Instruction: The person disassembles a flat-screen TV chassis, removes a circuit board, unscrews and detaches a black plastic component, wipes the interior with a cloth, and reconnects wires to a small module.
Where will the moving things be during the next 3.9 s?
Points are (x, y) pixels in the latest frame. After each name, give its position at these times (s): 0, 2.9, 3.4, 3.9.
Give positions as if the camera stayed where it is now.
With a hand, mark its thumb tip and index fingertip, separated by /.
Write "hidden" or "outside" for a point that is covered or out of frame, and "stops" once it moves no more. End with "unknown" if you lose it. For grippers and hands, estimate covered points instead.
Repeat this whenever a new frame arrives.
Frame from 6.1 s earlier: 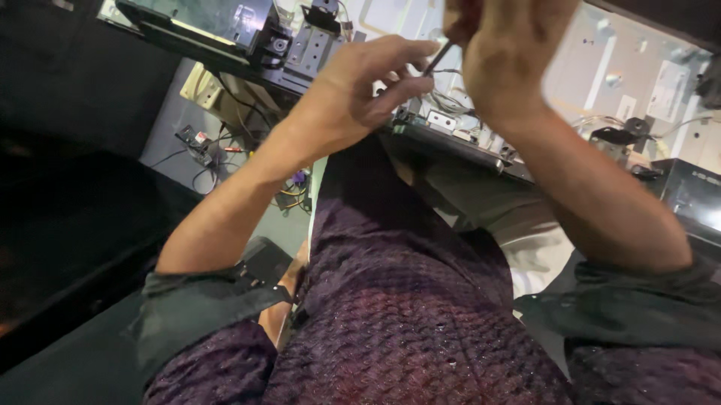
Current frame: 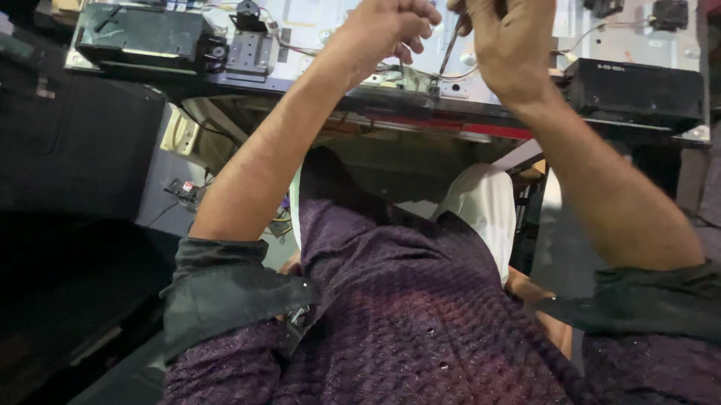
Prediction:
orange-handled screwdriver: (456, 29) outside outside outside
left hand: (427, 27)/(434, 23) (441, 32)/(422, 39) (429, 36)/(416, 33) (418, 47)/(419, 38)

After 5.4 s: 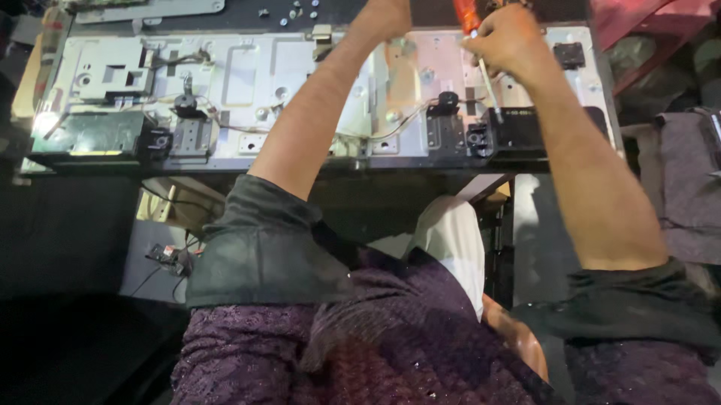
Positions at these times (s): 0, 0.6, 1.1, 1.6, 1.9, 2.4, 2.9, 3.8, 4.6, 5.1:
orange-handled screwdriver: (477, 47) (456, 41) (449, 32) stops
long black plastic module: (338, 164) (338, 164) (338, 164) (313, 161) (316, 161) (317, 150) (335, 67) (332, 52) (341, 60) (341, 62)
small black bracket: (281, 145) (281, 145) (281, 145) (281, 145) (281, 145) (281, 145) (281, 145) (282, 150) (281, 148) (255, 152)
thin grey wire bundle: (366, 137) (366, 137) (366, 137) (366, 137) (366, 137) (276, 129) (319, 107) (325, 104) (330, 105) (323, 102)
right hand: (460, 40)/(471, 50) (438, 46)/(460, 53) (383, 154)/(388, 116) (366, 181)/(341, 143) (361, 178)/(346, 145) (352, 175)/(354, 138) (359, 94)/(375, 87) (366, 62)/(371, 79) (367, 72)/(376, 83) (368, 77)/(376, 87)

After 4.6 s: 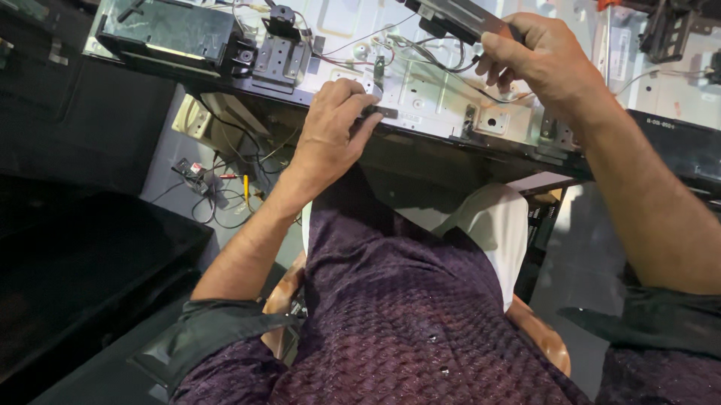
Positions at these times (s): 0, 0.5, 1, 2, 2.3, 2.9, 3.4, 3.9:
small black bracket: (381, 111) (351, 110) (365, 101) (366, 93) (365, 86) (365, 90) (365, 94) (362, 95)
left hand: (378, 118)/(375, 98) (368, 112)/(350, 106) (369, 121)/(354, 92) (354, 92)/(352, 88) (358, 94)/(355, 89) (370, 101)/(360, 92) (367, 117)/(371, 75) (363, 111)/(369, 78)
right hand: (489, 40)/(489, 54) (488, 47)/(489, 59) (490, 57)/(488, 65) (489, 59)/(482, 64) (488, 57)/(480, 63) (485, 55)/(477, 56) stops

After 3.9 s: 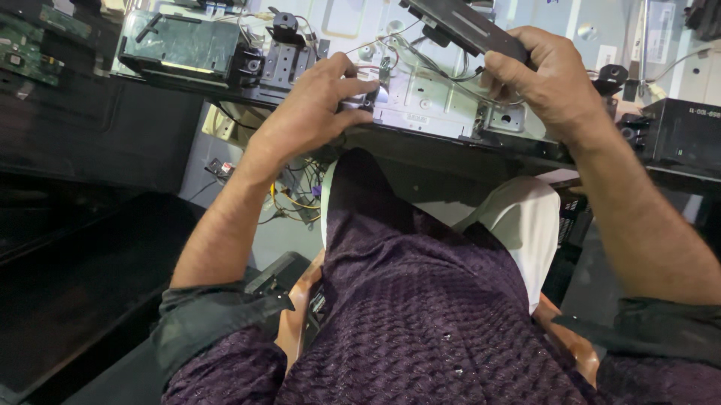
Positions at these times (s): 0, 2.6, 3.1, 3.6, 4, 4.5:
long black plastic module: (464, 27) hidden outside outside outside outside
thin grey wire bundle: (462, 82) (473, 5) (473, 9) (463, 15) (467, 37) (476, 44)
right hand: (489, 59)/(487, 59) (505, 19)/(512, 13) (497, 17)/(515, 18) (492, 35)/(511, 29) (501, 64)/(506, 56) outside

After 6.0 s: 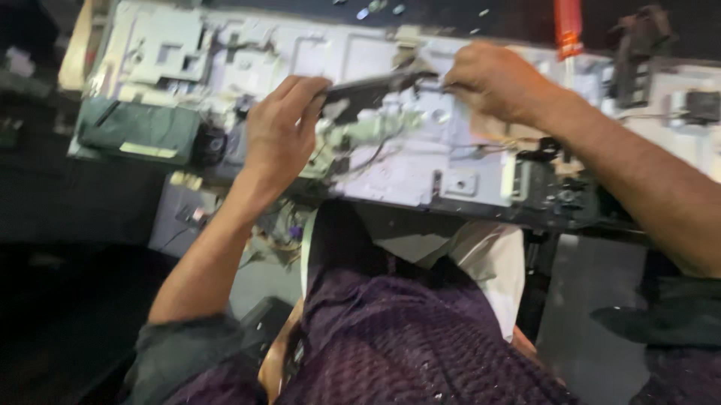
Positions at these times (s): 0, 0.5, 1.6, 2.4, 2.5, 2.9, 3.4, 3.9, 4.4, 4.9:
long black plastic module: (370, 90) (360, 73) (357, 122) (383, 221) (384, 227) (380, 227) (383, 222) (379, 218) (391, 222) (377, 220)
small black bracket: (436, 186) (436, 186) (436, 186) (434, 182) (435, 182) (435, 181) (450, 201) (470, 210) (511, 106) hidden
left hand: (321, 95)/(327, 81) (323, 83)/(327, 66) (315, 139)/(321, 123) (335, 236)/(337, 237) (337, 240)/(338, 246) (335, 238)/(329, 242) (338, 251)/(339, 247) (350, 239)/(343, 232) (386, 210)/(379, 185) (393, 98)/(395, 87)
right hand: (452, 97)/(448, 89) (381, 168)/(373, 146) (462, 197)/(460, 180) (443, 208)/(431, 194) (441, 210)/(430, 196) (453, 207)/(432, 193) (463, 207)/(450, 192) (487, 218)/(472, 202) (521, 116)/(516, 103) (461, 95)/(462, 86)

